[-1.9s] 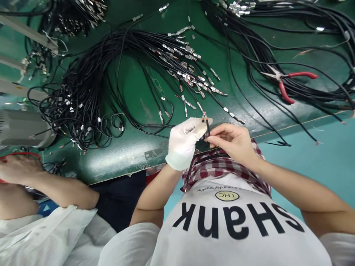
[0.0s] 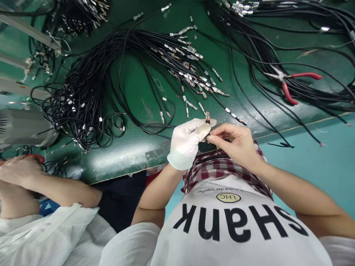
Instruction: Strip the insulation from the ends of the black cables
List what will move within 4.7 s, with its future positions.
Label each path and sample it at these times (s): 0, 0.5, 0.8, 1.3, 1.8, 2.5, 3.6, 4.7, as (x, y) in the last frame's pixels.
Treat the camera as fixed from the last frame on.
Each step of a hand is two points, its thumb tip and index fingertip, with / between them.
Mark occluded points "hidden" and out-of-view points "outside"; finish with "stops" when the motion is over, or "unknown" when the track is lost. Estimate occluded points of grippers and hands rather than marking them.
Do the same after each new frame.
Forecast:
black cable: (207, 124) (208, 125) (208, 125) (209, 125) (220, 145) (192, 159) (190, 153) (195, 150)
small bunch of black cables: (208, 134) (208, 136) (209, 135) (210, 135) (232, 147) (213, 173) (228, 160) (229, 152)
left hand: (210, 125)/(212, 126) (212, 125)/(213, 130) (212, 126)/(213, 128) (214, 127)/(215, 128) (232, 143)/(231, 149) (190, 177)/(195, 175) (224, 159)/(221, 164) (227, 149)/(225, 168)
right hand: (208, 140)/(210, 139) (208, 140)/(211, 139) (208, 140)/(211, 140) (210, 140)/(212, 141) (235, 137)/(234, 139) (235, 170)/(234, 166) (238, 160)/(237, 155) (231, 151)/(232, 146)

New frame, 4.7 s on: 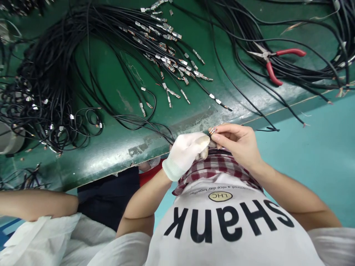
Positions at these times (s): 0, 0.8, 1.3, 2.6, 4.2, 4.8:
small bunch of black cables: (210, 139) (207, 137) (207, 136) (207, 149) stops
left hand: (209, 137)/(207, 157) (208, 137)/(207, 155) (209, 136)/(205, 155) (133, 123)/(133, 125) (124, 144)/(127, 127) (33, 139)/(43, 135)
right hand: (212, 138)/(213, 132) (211, 140)/(212, 130) (213, 137)/(212, 129) (212, 158)/(208, 142) unknown

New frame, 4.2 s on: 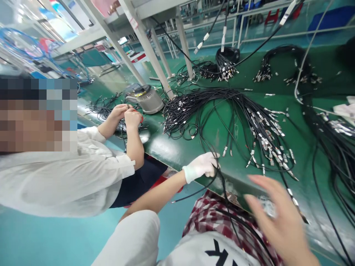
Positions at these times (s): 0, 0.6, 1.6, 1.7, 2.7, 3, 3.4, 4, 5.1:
black cable: hidden hidden (280, 182) (279, 183) (293, 214) (284, 228) (272, 220) (264, 204) (253, 199)
left hand: (215, 168)/(220, 159) (180, 129)/(183, 129) (256, 181)/(244, 179) (254, 179)/(243, 178) (321, 232)/(321, 236) (298, 240)/(303, 247) (287, 232)/(293, 234) (282, 230)/(285, 234) (280, 235)/(282, 236)

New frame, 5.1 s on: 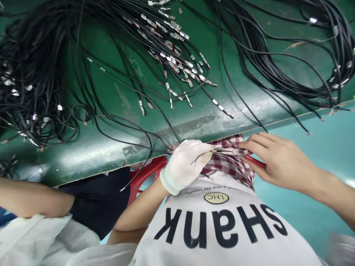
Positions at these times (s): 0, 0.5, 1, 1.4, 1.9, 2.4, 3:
red-handled pliers: (244, 155) (242, 157) (243, 177) (241, 175) (239, 172) stops
black cable: (180, 142) (178, 142) (169, 149) stops
left hand: (211, 153)/(215, 151) (209, 152)/(211, 154) (204, 172)/(205, 176) (199, 175)/(197, 185) (192, 168)/(200, 172) (193, 168)/(201, 172) (197, 169)/(202, 171)
right hand: (245, 159)/(240, 149) (246, 160)/(239, 150) (243, 184)/(240, 182) unknown

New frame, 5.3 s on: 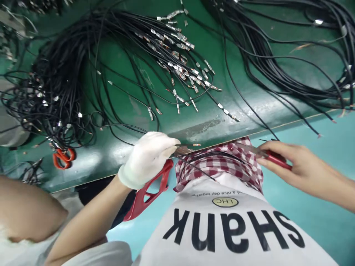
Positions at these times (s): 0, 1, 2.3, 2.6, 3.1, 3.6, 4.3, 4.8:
red-handled pliers: (265, 154) (238, 146) (241, 149) (242, 145) (247, 136) (307, 66) (303, 70) (303, 70)
small bunch of black cables: (217, 154) (217, 154) (217, 154) (217, 154) (217, 154) (217, 154) (217, 154) (208, 156)
black cable: (182, 146) (187, 140) (171, 134) (163, 125) (171, 119) (197, 124) (206, 133) (180, 148)
left hand: (173, 145)/(176, 145) (181, 143)/(183, 143) (162, 133)/(164, 134) (146, 123)/(148, 123) (144, 119)/(148, 111) (210, 122)/(214, 123) (216, 133)/(217, 135) (192, 147)/(194, 146)
right hand: (261, 162)/(258, 156) (237, 156)/(235, 143) (239, 159)/(238, 152) (239, 156)/(239, 151) (242, 146)/(243, 143) (296, 84)/(306, 62) (226, 138)/(223, 128) (222, 161)/(216, 157)

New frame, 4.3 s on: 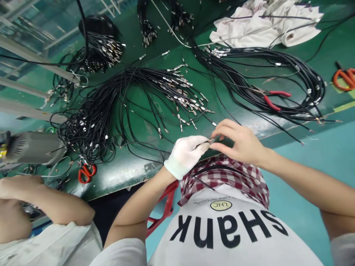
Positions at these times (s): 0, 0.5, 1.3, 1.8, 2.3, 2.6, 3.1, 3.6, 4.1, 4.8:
small bunch of black cables: (219, 167) (211, 169) (203, 172) (205, 139) (202, 138) (200, 141) (197, 137) (196, 133) stops
black cable: (201, 144) (183, 156) (189, 157) (188, 143) (186, 144) (185, 147) (184, 144) (183, 141) stops
left hand: (208, 143)/(210, 145) (191, 155)/(194, 155) (199, 155)/(203, 157) (199, 140)/(200, 147) (196, 141)/(198, 148) (196, 144)/(200, 152) (195, 141)/(200, 144) (193, 137)/(197, 143) stops
right hand: (214, 145)/(213, 139) (219, 169)/(215, 166) (209, 171)/(207, 172) (198, 147)/(200, 140) (198, 143)/(197, 137) (194, 144)/(195, 140) (191, 139)/(197, 134) (194, 133)/(190, 128) (191, 134)/(191, 133) (191, 133)/(191, 131)

